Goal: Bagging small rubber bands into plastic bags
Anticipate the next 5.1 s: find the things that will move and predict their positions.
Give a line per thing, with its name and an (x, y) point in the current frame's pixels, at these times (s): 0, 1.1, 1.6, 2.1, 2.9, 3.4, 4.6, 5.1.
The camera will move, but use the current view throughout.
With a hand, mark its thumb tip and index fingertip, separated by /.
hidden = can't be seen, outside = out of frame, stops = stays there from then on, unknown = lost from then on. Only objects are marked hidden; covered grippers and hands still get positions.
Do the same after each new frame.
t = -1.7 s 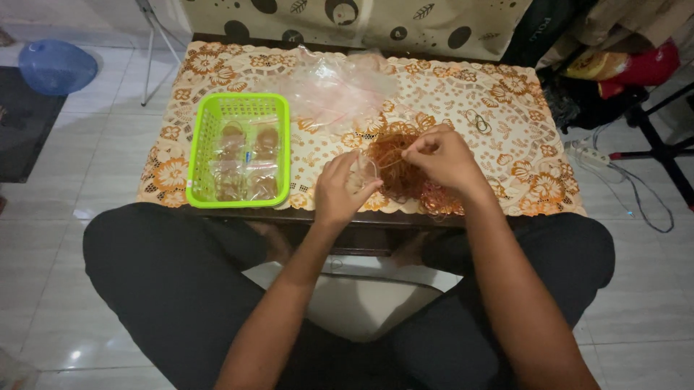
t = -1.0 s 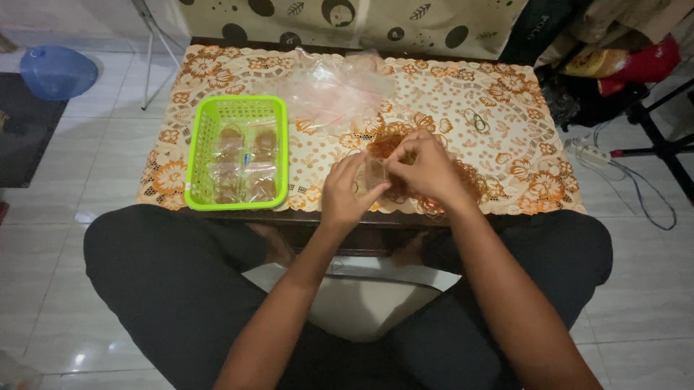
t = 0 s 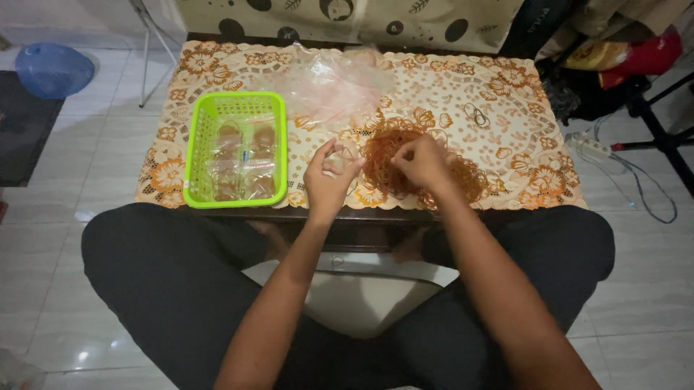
small clear zip bag: (342, 160) (354, 163) (356, 167) (366, 171) (372, 167) stops
left hand: (364, 161)/(335, 141) (376, 174)/(349, 143) (378, 176)/(353, 145) (386, 180)/(363, 148) (394, 173)/(369, 141) stops
right hand: (393, 159)/(393, 161) (406, 132)/(403, 124) (410, 127)/(410, 120) (404, 127)/(401, 121) (395, 129)/(395, 126) (395, 127)/(397, 125) (404, 128)/(401, 125) (403, 129)/(399, 124)

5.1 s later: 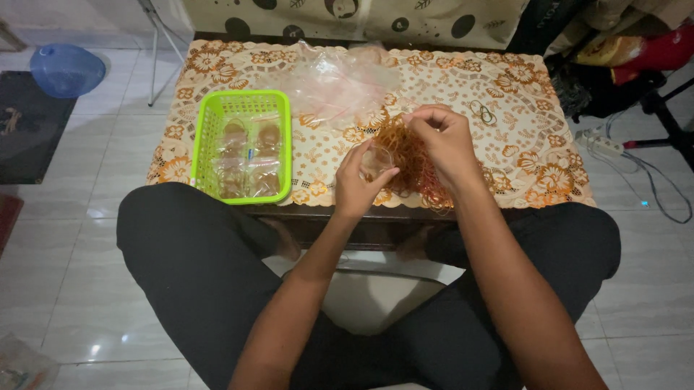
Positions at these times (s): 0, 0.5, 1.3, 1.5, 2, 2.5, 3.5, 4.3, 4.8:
small clear zip bag: (375, 164) (375, 160) (371, 156) (370, 157) (343, 156) (331, 162) (364, 154) (368, 163) (348, 154)
orange rubber band: (401, 130) (394, 133) (377, 151) (375, 155) hidden hidden hidden hidden hidden
left hand: (398, 172)/(371, 139) (397, 168)/(370, 138) (384, 163)/(365, 131) (383, 167)/(366, 133) (363, 158)/(334, 134) (355, 164)/(325, 138) (381, 168)/(359, 133) (381, 175)/(371, 141) (371, 156)/(341, 133)
right hand: (405, 127)/(401, 122) (401, 127)/(399, 123) (394, 150)/(389, 143) (387, 151)/(386, 150) (400, 156)/(403, 155) (389, 172)/(394, 171) (385, 142)/(382, 136) (380, 154)/(379, 149) (403, 160)/(408, 165)

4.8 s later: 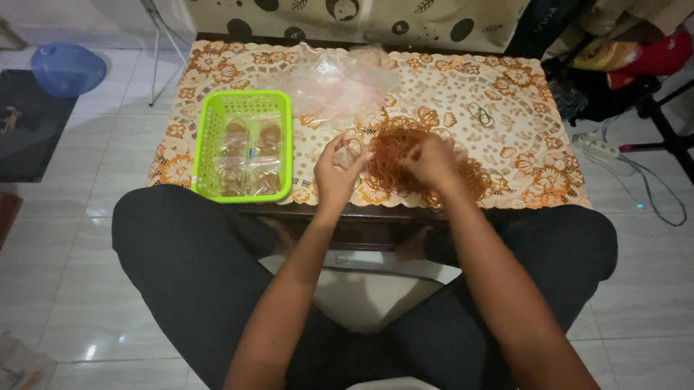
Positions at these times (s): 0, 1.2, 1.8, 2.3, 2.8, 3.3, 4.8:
small clear zip bag: (349, 154) (371, 162) (372, 161) (355, 159) (357, 156) (359, 158) (372, 161)
orange rubber band: hidden (396, 144) (380, 157) hidden hidden hidden hidden
orange rubber band: hidden hidden hidden hidden hidden (409, 150) (380, 158)
left hand: (372, 156)/(342, 134) (389, 174)/(366, 141) (390, 175)/(367, 141) (378, 161)/(350, 136) (378, 163)/(350, 136) (381, 165)/(353, 137) (381, 174)/(368, 141)
right hand: (403, 160)/(408, 165) (407, 140)/(404, 136) (392, 153)/(389, 148) (405, 152)/(408, 154) (402, 165)/(407, 165) (418, 142)/(422, 144) (390, 163)/(387, 149)

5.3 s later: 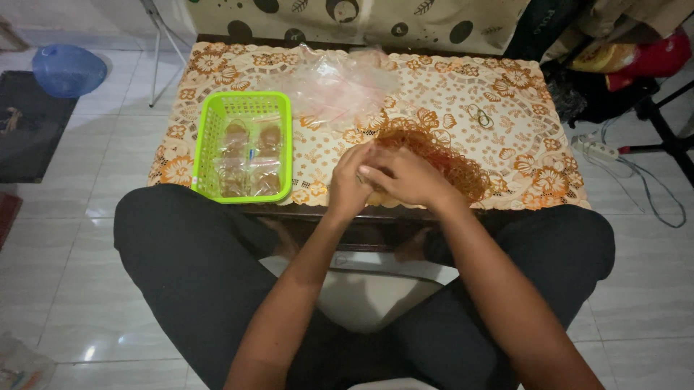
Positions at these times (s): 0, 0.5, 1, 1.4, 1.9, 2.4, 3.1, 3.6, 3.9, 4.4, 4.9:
small clear zip bag: (371, 170) (375, 174) (372, 164) (384, 164) (389, 161) (379, 156) (372, 154) (367, 149) (366, 154) (365, 156) (363, 148)
left hand: (373, 174)/(372, 142) (381, 180)/(379, 149) (385, 170)/(370, 138) (384, 154)/(380, 136) (377, 149)/(378, 142) (368, 148)/(368, 142) (369, 142)/(368, 136) (360, 136)/(358, 130) (364, 141)/(365, 132) (366, 143)/(367, 136) (355, 136)/(355, 130)
right hand: (355, 169)/(357, 166) (360, 192)/(369, 184) (387, 170)/(384, 169) (402, 157)/(402, 154) (406, 151)/(402, 146) (393, 153)/(388, 127) (374, 150)/(373, 144) (382, 141)/(380, 137) (377, 148)/(376, 143) (372, 147)/(371, 143) (381, 138)/(380, 135)

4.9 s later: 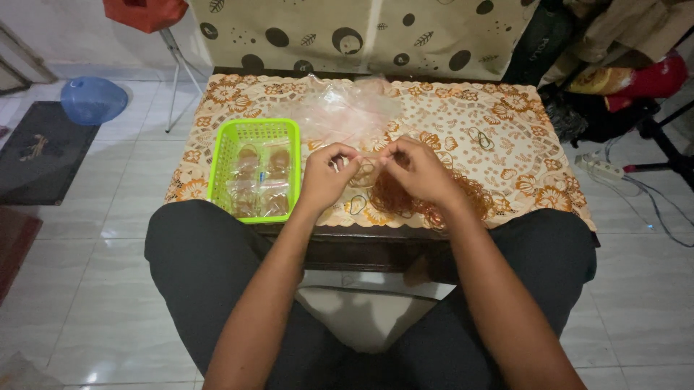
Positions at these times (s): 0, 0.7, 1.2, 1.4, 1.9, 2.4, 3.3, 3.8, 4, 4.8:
small clear zip bag: (368, 172) (372, 175) (372, 176) (370, 175) (363, 183) (367, 183) (365, 185) (369, 194) (369, 195) (378, 161)
left hand: (360, 161)/(359, 155) (366, 165)/(367, 159) (362, 162)/(363, 156) (360, 161)/(360, 154) (357, 169)/(357, 165) (364, 170)/(363, 168) (379, 191)/(379, 179) (364, 190)/(362, 195) (364, 190)/(362, 198) (369, 169)/(369, 167)
right hand: (384, 163)/(383, 160) (380, 169)/(381, 166) (376, 163)/(380, 164) (382, 170)/(384, 171) (371, 177)/(368, 172) (368, 176)/(368, 172) (360, 177)/(360, 173) (358, 184)/(356, 183) (357, 185)/(357, 184) (383, 156)/(383, 150)

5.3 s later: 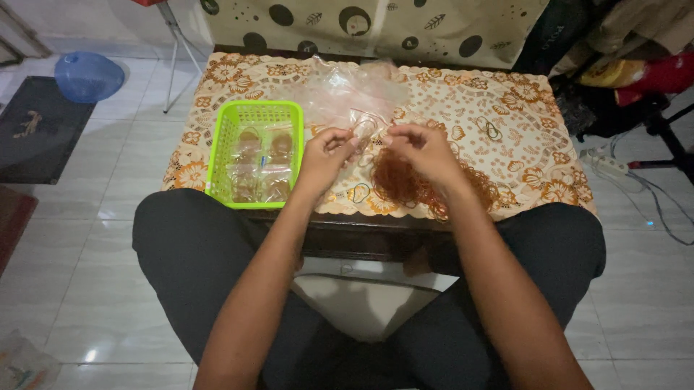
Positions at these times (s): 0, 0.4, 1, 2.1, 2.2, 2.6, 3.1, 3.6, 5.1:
small clear zip bag: (365, 132) (367, 129) (354, 126) (364, 130) (370, 134) (382, 129) (383, 130) (374, 131) (356, 166)
left hand: (358, 140)/(354, 135) (362, 138)/(356, 131) (363, 141)/(352, 130) (363, 144)/(353, 127) (366, 148)/(358, 130) (376, 161)/(371, 162) (366, 143)/(368, 144) (355, 134)/(359, 134) (340, 188)/(345, 186)
right hand: (387, 141)/(388, 132) (373, 155)/(370, 151) (370, 156)/(375, 148) (388, 138)/(386, 137) (386, 133)/(385, 129) (398, 127)/(397, 125) (399, 123)/(396, 123) (391, 129)/(390, 127) (370, 149)/(372, 147)

